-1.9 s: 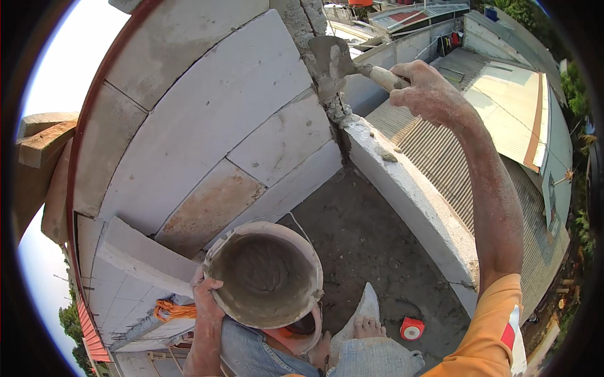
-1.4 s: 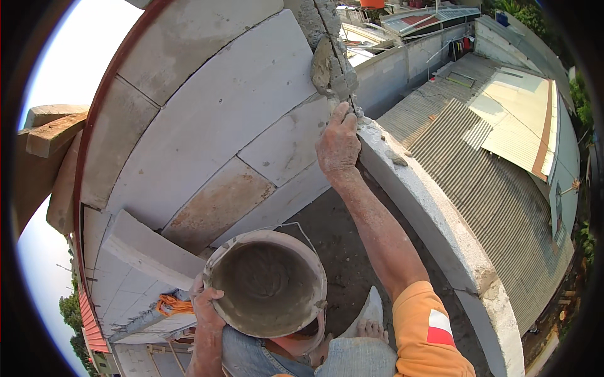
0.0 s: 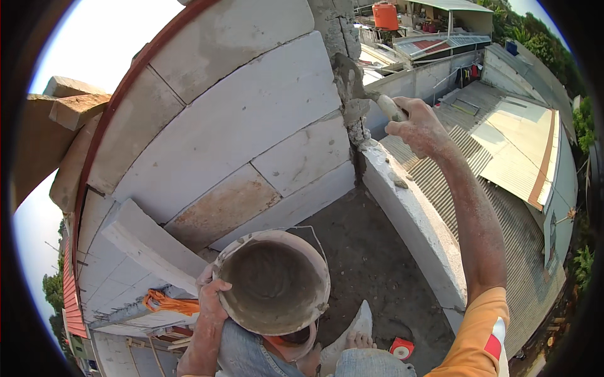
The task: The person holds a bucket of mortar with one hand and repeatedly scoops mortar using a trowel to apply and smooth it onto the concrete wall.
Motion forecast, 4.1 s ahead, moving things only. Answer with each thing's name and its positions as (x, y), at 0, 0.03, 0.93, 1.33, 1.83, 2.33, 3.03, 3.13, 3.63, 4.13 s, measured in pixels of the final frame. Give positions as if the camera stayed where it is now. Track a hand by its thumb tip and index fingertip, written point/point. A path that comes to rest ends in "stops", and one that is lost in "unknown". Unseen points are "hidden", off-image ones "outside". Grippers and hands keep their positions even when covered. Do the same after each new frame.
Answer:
pale pink mortar bucket: (272, 282) (272, 281) (274, 277) (275, 252) (285, 252) (270, 251) (268, 250) (266, 249) (265, 252) (259, 249)
masonry trowel: (361, 91) (361, 93) (364, 128) (375, 182) (304, 231) (298, 239) (290, 271) (298, 267) (296, 251) (288, 239)
left hand: (225, 285)/(227, 259) (227, 284)/(229, 258) (231, 280)/(231, 254) (234, 253)/(236, 227) (257, 251)/(259, 227) (241, 252)/(239, 222) (239, 248)/(238, 224) (239, 247)/(238, 223) (239, 250)/(238, 227) (230, 249)/(227, 224)
right hand: (394, 127)/(394, 109) (391, 130)/(390, 110) (388, 164)/(388, 139) (395, 239)/(395, 205) (336, 236)/(318, 213) (325, 238)/(310, 218) (321, 267)/(296, 249) (326, 256)/(302, 236) (327, 244)/(306, 222) (322, 237)/(301, 216)

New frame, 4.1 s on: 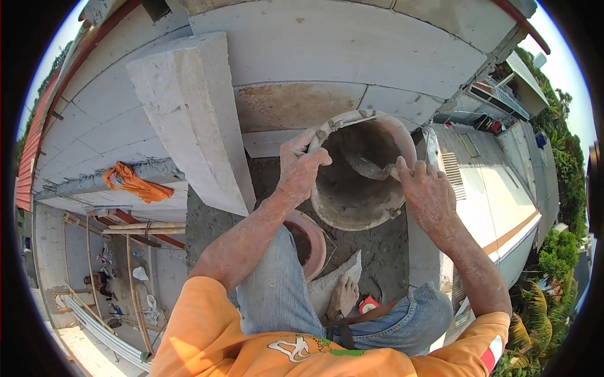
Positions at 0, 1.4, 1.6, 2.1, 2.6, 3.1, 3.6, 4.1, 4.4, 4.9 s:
pale pink mortar bucket: (361, 170) (363, 173) (359, 178) (358, 175) (355, 175) (364, 184) (350, 163) (318, 168) (299, 170) (298, 172)
masonry trowel: (377, 172) (384, 172) (368, 200) (375, 177) (377, 172) (358, 197) (381, 177) (479, 142) (478, 107) (463, 113)
left hand: (327, 154)/(334, 128) (340, 159)/(345, 127) (332, 159)/(338, 130) (332, 157)/(339, 132) (334, 161)/(343, 129) (335, 177)/(350, 144) (307, 152)/(315, 123) (280, 151)/(290, 126) (267, 153)/(276, 130) (267, 156)/(276, 132)
right hand: (411, 187)/(404, 162) (406, 188)/(401, 163) (394, 206)/(389, 181) (411, 191)/(405, 169) (407, 190)/(409, 170) (388, 214)/(393, 208) (394, 213)/(383, 209) (469, 172)/(471, 159) (472, 132)/(481, 126) (463, 125)/(476, 114)

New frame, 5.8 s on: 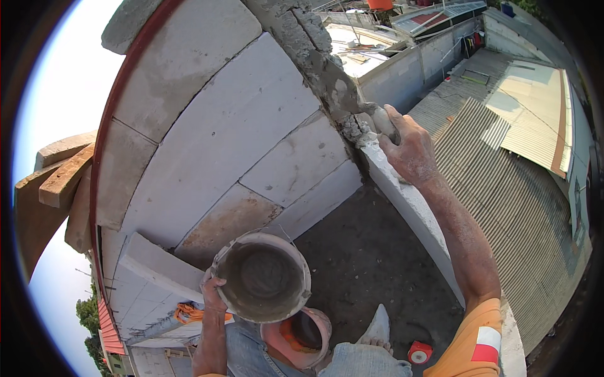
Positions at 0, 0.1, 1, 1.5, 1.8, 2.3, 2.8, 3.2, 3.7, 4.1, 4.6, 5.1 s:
pale pink mortar bucket: (261, 278) (261, 278) (270, 272) (263, 279) (268, 281) (262, 265) (272, 268) (268, 267) (252, 273) (252, 280) (245, 276) (237, 276)
masonry trowel: (354, 101) (357, 117) (338, 42) (326, 67) (354, 82) (364, 156) (294, 252) (274, 275) (284, 290) (239, 277) (262, 260) (257, 244)
left hand: (221, 281)/(225, 260) (221, 280)/(225, 259) (226, 276)/(228, 254) (220, 284)/(222, 261) (223, 287)/(226, 263) (227, 272)/(221, 248) (238, 269)/(234, 244) (231, 273)/(227, 249) (221, 279)/(216, 253) (225, 284)/(222, 254) (223, 279)/(215, 250) (222, 275)/(211, 247)
right hand: (383, 135)/(388, 107) (385, 148)/(390, 126) (364, 89)/(369, 66) (365, 89)/(358, 54) (393, 116)/(389, 80) (390, 203)/(398, 165) (332, 249)/(315, 231) (299, 267)/(303, 261) (304, 275)/(287, 255) (260, 278)/(254, 264) (288, 258)/(263, 238) (285, 243)/(255, 223)

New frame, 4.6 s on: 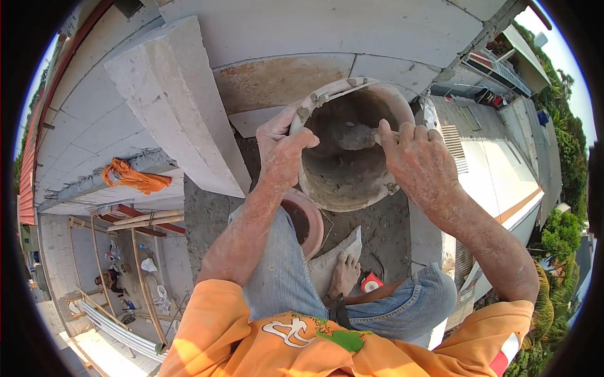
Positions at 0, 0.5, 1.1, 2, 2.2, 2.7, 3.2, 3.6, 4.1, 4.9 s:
pale pink mortar bucket: (351, 144) (348, 140) (349, 140) (351, 151) (353, 155) (354, 142) (317, 128) (294, 134) (287, 145) (302, 145)
masonry trowel: (365, 138) (372, 121) (362, 137) (351, 169) (341, 176) (340, 179) (473, 128) (486, 53) (467, 53) (467, 70)
left hand: (311, 135)/(315, 98) (318, 130)/(319, 93) (314, 138)/(315, 95) (318, 151)/(327, 112) (317, 152)/(324, 111) (310, 141)/(311, 97) (255, 125)/(260, 90) (237, 132)/(242, 96) (230, 142)/(234, 103) (242, 140)/(248, 105)
right hand: (403, 150)/(391, 121) (411, 138)/(398, 106) (402, 152)/(390, 123) (380, 179)/(392, 174) (367, 190)/(378, 187) (363, 197)/(363, 206) (468, 158)/(461, 148) (475, 74)/(485, 73) (461, 70)/(481, 67) (468, 92)/(484, 85)

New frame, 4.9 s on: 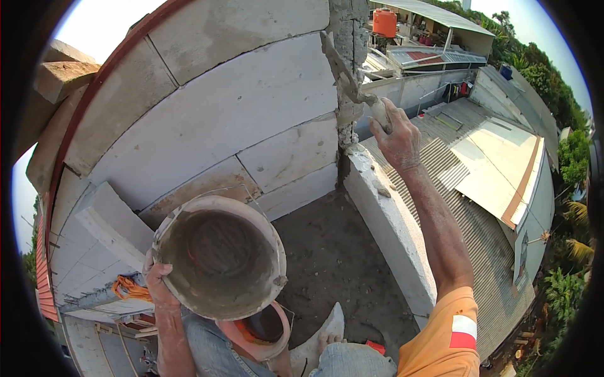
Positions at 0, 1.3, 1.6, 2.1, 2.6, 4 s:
masonry trowel: (355, 93) (360, 88) (364, 122) (357, 151) (358, 134) (360, 99)
left hand: (166, 267)/(165, 238) (171, 273)/(171, 241) (172, 270)/(174, 240) (171, 267)/(175, 233) stops
right hand: (370, 117)/(384, 95) (376, 119)/(387, 94) (380, 153)/(393, 127) (379, 183)/(387, 164) (382, 163)/(385, 161) (388, 134)/(393, 124)

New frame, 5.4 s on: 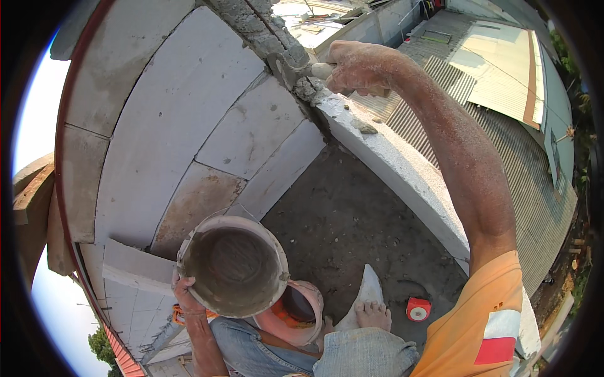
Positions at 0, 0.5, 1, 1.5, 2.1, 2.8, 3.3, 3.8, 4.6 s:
masonry trowel: (294, 73) (256, 8) (286, 58) outside (336, 126) (325, 133) (317, 114) (310, 93) (319, 116)
left hand: (191, 278)/(188, 253) (189, 279)/(187, 255) (192, 280)/(189, 259) (194, 279)/(191, 255) (193, 280)/(190, 255) (194, 283)/(193, 260) (194, 287)/(190, 264) (198, 287)/(194, 265) (198, 285)/(196, 260)
right hand: (341, 90)/(338, 75) (339, 67)/(342, 59) (340, 69)/(337, 59) (297, 15)/(300, 6) (363, 151)/(369, 141) (342, 145)/(344, 141) (346, 125)/(353, 122) (344, 103)/(348, 90) (349, 124)/(355, 120)

